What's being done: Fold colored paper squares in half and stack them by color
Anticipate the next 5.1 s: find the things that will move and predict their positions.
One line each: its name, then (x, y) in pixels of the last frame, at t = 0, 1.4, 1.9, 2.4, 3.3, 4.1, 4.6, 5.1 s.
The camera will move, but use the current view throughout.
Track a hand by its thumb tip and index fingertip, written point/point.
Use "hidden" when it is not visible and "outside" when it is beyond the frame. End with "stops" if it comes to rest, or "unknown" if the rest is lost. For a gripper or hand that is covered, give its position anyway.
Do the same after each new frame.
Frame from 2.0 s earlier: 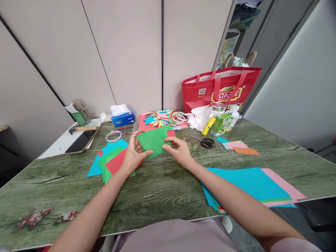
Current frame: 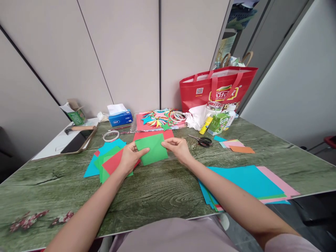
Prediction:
left hand: (151, 150)/(147, 143) (152, 151)/(151, 146) (150, 150)/(148, 142) (150, 149)/(148, 142) (152, 153)/(152, 146) (153, 152)/(153, 147) (151, 149)/(147, 152) (148, 147)/(149, 147)
right hand: (163, 144)/(163, 143) (161, 145)/(163, 144) (158, 153)/(161, 152) (158, 154)/(162, 151) (161, 148)/(162, 148) stops

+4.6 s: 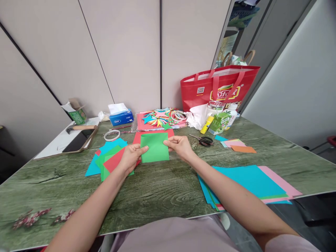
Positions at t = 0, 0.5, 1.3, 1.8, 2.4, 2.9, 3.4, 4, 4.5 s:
green paper square: (155, 148) (154, 151) (154, 153) (156, 146) (157, 143) (156, 142) (157, 141) (153, 145) (159, 169)
left hand: (151, 149)/(148, 151) (149, 146)/(150, 146) (144, 141)/(143, 148) unknown
right hand: (164, 143)/(166, 143) (163, 145)/(164, 146) (162, 146)/(164, 147) (165, 142)/(167, 143) (167, 140)/(169, 140) (167, 138)/(168, 140) (167, 138)/(168, 139) (163, 143)/(164, 145) (157, 150)/(155, 145)

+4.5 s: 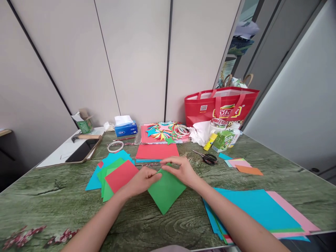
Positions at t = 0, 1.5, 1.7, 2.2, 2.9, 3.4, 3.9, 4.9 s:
green paper square: (165, 189) (174, 169) (171, 174) (118, 174) (108, 179) stops
left hand: (164, 174)/(149, 181) (151, 167)/(152, 171) (150, 159)/(152, 160) (120, 157)/(122, 160) (143, 155)/(141, 156) (138, 151)/(141, 156) (141, 158)/(141, 156) (138, 161)/(136, 155)
right hand: (164, 167)/(161, 162) (174, 154)/(176, 157) (169, 159)/(171, 160) (168, 164)/(164, 162) (171, 158)/(168, 157) (172, 155)/(169, 156) (171, 157)/(168, 157) (176, 148)/(173, 147)

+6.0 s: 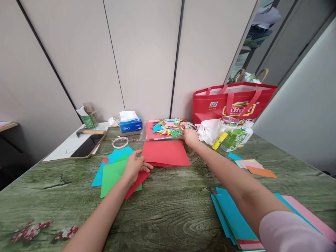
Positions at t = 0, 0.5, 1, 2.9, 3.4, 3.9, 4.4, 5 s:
red paper sheet: (164, 152) (166, 154) (160, 138) (177, 171) (170, 168) stops
left hand: (146, 158)/(143, 150) (149, 154)/(148, 150) (144, 148)/(143, 140) (176, 179)/(175, 156) (167, 163)/(164, 157) (164, 159)/(162, 152) stops

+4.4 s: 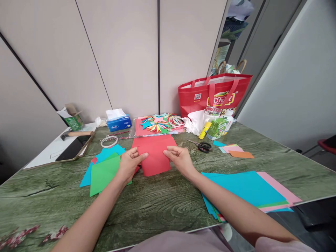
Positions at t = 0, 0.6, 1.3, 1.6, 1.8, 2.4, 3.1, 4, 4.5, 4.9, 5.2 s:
red paper sheet: (155, 159) (155, 159) (155, 160) (155, 160) (154, 160) (157, 156) (160, 152) (156, 157) (157, 154) (158, 151) (156, 153)
left hand: (149, 154)/(148, 148) (148, 153)/(148, 147) (145, 150)/(143, 151) (141, 148)/(141, 150) (142, 148)/(141, 150) (153, 159)/(155, 161) (154, 161)/(155, 164) (150, 156)/(151, 161) (150, 155)/(156, 160) (150, 157)/(154, 157) (140, 161)/(150, 151)
right hand: (163, 152)/(164, 150) (164, 152)/(164, 153) (165, 151)/(165, 154) (164, 152)/(165, 154) (164, 153)/(165, 155) (167, 148)/(167, 151) (170, 146)/(170, 148) (166, 150)/(166, 152) (168, 148)/(168, 149) (169, 148)/(171, 139) (163, 159)/(161, 147)

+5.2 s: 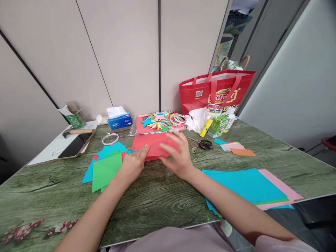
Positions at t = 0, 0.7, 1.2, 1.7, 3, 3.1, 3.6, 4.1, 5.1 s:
red paper sheet: (156, 150) (154, 155) (141, 143) (159, 152) (114, 162) (114, 163) (106, 165) stops
red paper sheet: (150, 139) (150, 139) (150, 139) (150, 139) (150, 139) (150, 139) (152, 147) (156, 146) (153, 152)
left hand: (141, 159)/(151, 148) (146, 161)/(155, 154) (131, 149)/(136, 141) (149, 156)/(151, 162) (104, 152)/(108, 153) (101, 152)/(105, 153) (142, 153)/(141, 151) (147, 150)/(146, 141) (151, 152)/(149, 144)
right hand: (163, 156)/(162, 144) (156, 162)/(156, 163) (171, 146)/(168, 145) (164, 150)/(164, 151) (161, 160)/(161, 148) (161, 159)/(161, 148) (162, 155)/(163, 148) (167, 144)/(163, 144) (158, 157)/(158, 157)

